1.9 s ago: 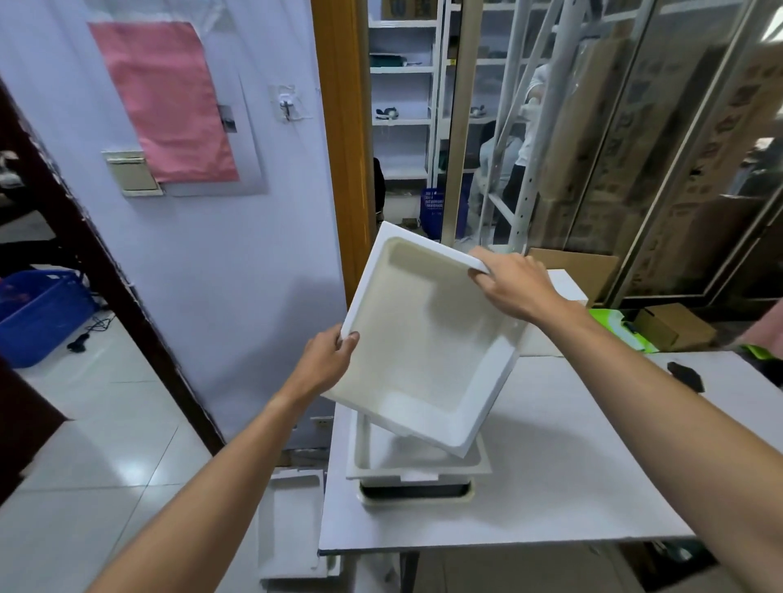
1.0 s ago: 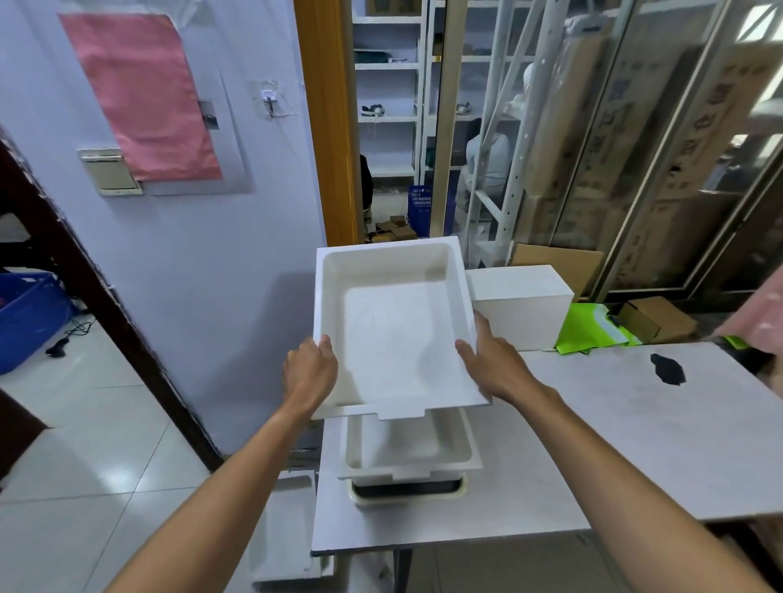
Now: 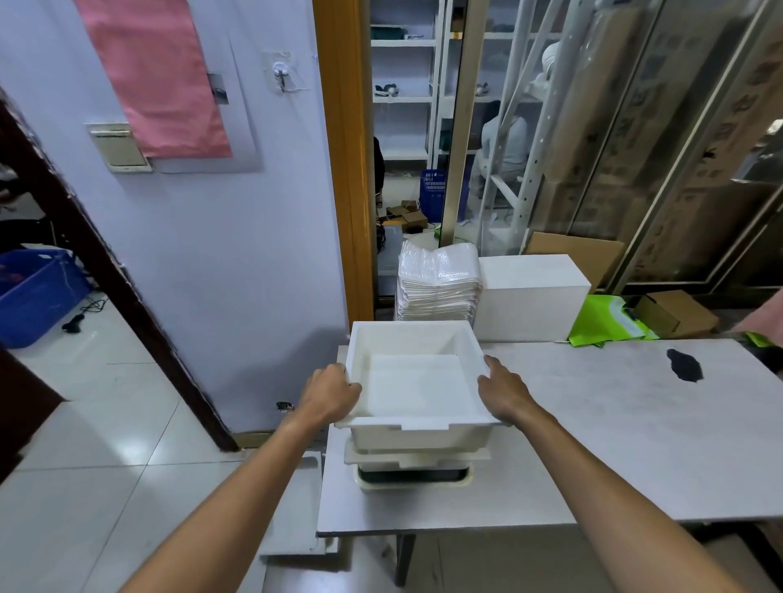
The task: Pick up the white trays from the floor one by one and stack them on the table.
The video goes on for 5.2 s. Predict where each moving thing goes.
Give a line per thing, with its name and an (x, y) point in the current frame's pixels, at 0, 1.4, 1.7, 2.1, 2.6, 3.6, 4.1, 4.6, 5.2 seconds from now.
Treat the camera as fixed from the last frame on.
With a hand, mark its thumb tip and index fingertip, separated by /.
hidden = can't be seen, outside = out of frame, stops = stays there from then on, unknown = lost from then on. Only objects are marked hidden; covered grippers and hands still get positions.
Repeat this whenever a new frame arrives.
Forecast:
white plastic tray: (417, 381) (411, 399) (412, 402) (412, 408) (413, 409) (419, 412) (424, 403) stops
left hand: (355, 385)/(350, 386) (355, 401)/(350, 397) (352, 404)/(347, 389) (349, 415)/(346, 395) (348, 417)/(343, 392) (361, 421)/(345, 391) (313, 414)/(296, 401) (241, 427)/(232, 423) (192, 508)/(197, 515)
right hand: (485, 374)/(487, 354) (471, 393)/(471, 369) (470, 396)/(471, 373) (468, 405)/(471, 377) (471, 419)/(473, 379) (468, 417)/(472, 382) (431, 386)/(442, 362) (331, 400)/(337, 376) (281, 462)/(293, 444)

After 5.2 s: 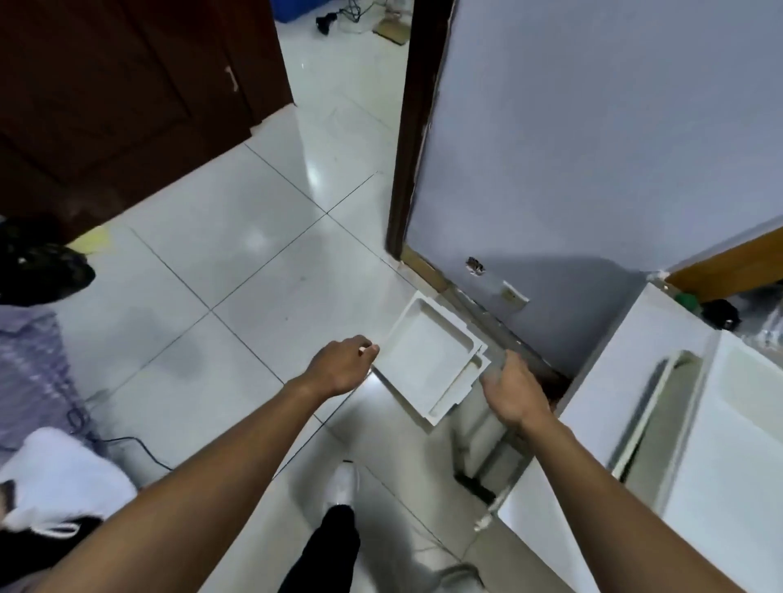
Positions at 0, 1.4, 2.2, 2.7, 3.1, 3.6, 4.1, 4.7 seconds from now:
white plastic tray: (425, 355) (426, 346) (444, 329) (510, 298) (724, 297) outside outside outside
left hand: (375, 343)/(371, 346) (399, 328)/(393, 320) (404, 305)/(390, 286) (429, 257)/(403, 234) (544, 237)/(511, 212) outside outside outside
right hand: (484, 373)/(503, 358) (457, 358)/(465, 361) (498, 340)/(503, 341) (607, 314)/(598, 310) outside outside outside outside

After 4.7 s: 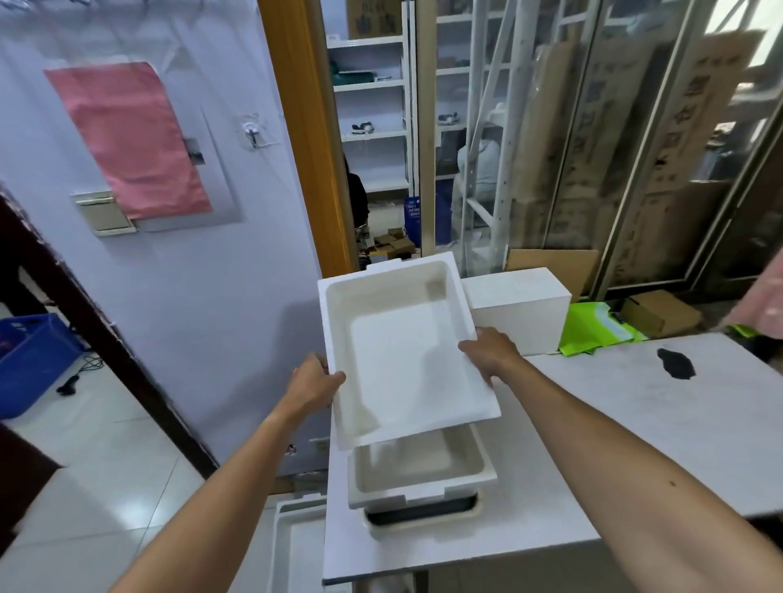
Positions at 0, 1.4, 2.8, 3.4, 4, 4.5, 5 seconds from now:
white plastic tray: (404, 350) (347, 331) (381, 357) (414, 403) (410, 420) (411, 427) (411, 431)
left hand: (339, 376)/(329, 373) (288, 369)/(285, 367) (315, 374)/(317, 382) (362, 427)/(347, 417) (372, 444)/(342, 426) (367, 468)/(346, 432) (363, 477)/(348, 436)
right hand: (463, 344)/(463, 342) (441, 318)/(441, 313) (426, 330)/(440, 319) (472, 386)/(482, 389) (470, 402)/(477, 400) (478, 428)/(472, 404) (475, 430)/(471, 406)

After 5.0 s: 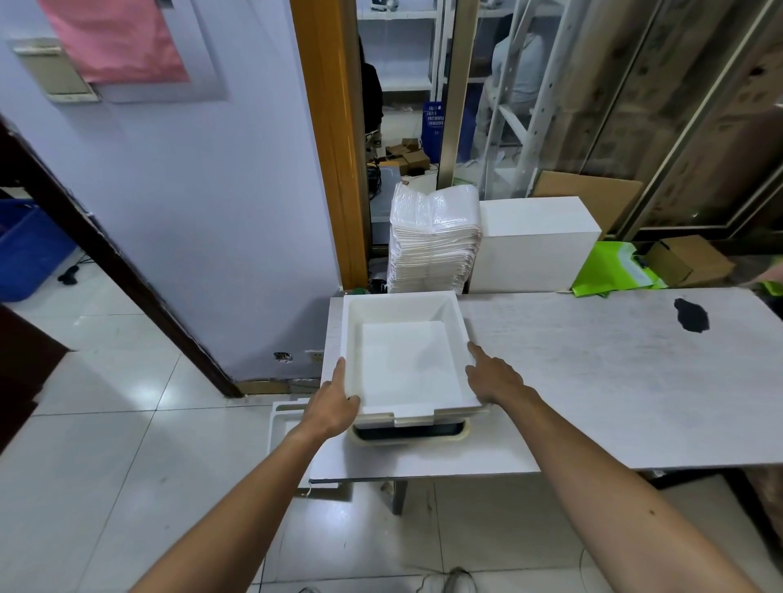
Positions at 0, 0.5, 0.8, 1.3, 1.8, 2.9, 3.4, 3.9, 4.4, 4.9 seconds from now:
left hand: (354, 397)/(341, 356) (353, 400)/(339, 358) (355, 403)/(339, 359) (354, 402)/(340, 359) (336, 398)/(327, 372) (207, 463)/(209, 449) (226, 470)/(229, 461) (252, 462)/(254, 459) (266, 467)/(266, 463) (257, 470)/(262, 460)
right hand: (473, 364)/(472, 339) (475, 373)/(474, 341) (474, 376)/(475, 342) (469, 377)/(473, 341) (454, 368)/(461, 337) (265, 444)/(277, 417) (276, 464)/(298, 440) (315, 458)/(333, 446) (333, 460)/(347, 458) (342, 452)/(350, 451)

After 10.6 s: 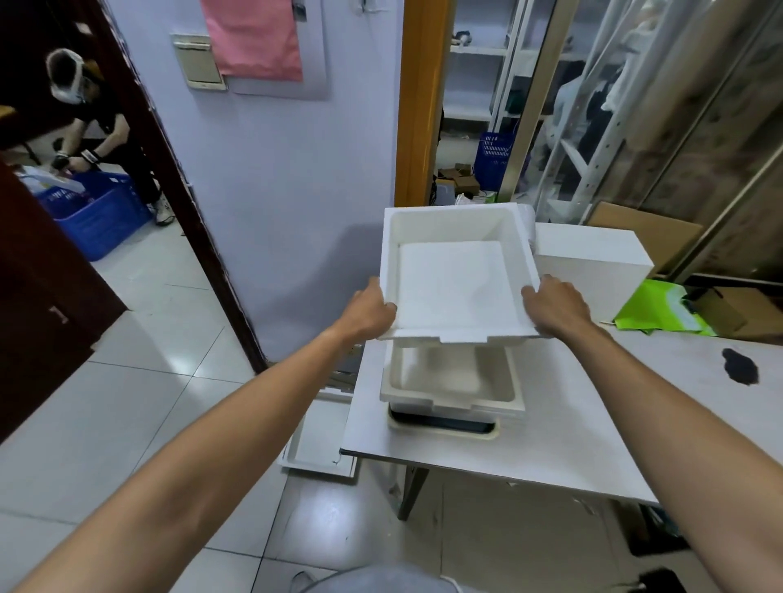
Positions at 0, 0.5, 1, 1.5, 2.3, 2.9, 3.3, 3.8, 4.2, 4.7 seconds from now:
white plastic tray: (456, 275) (456, 319) (453, 332) (451, 336) (452, 337) (451, 343) (450, 345) stops
left hand: (385, 307)/(384, 294) (388, 332)/(393, 321) (384, 344)/(382, 334) (388, 339)/(385, 328) (389, 347)/(385, 318) (385, 359)/(384, 322) (383, 363)/(380, 325) (394, 366)/(390, 323) (404, 335)/(396, 300) (421, 332)/(398, 297)
right hand: (533, 287)/(541, 293) (529, 339)/(531, 302) (521, 341)/(521, 316) (519, 346)/(517, 323) (514, 354)/(514, 327) (514, 365)/(517, 333) (513, 365)/(524, 333) (505, 365)/(513, 330) (495, 329)/(506, 309) (489, 319)/(504, 305)

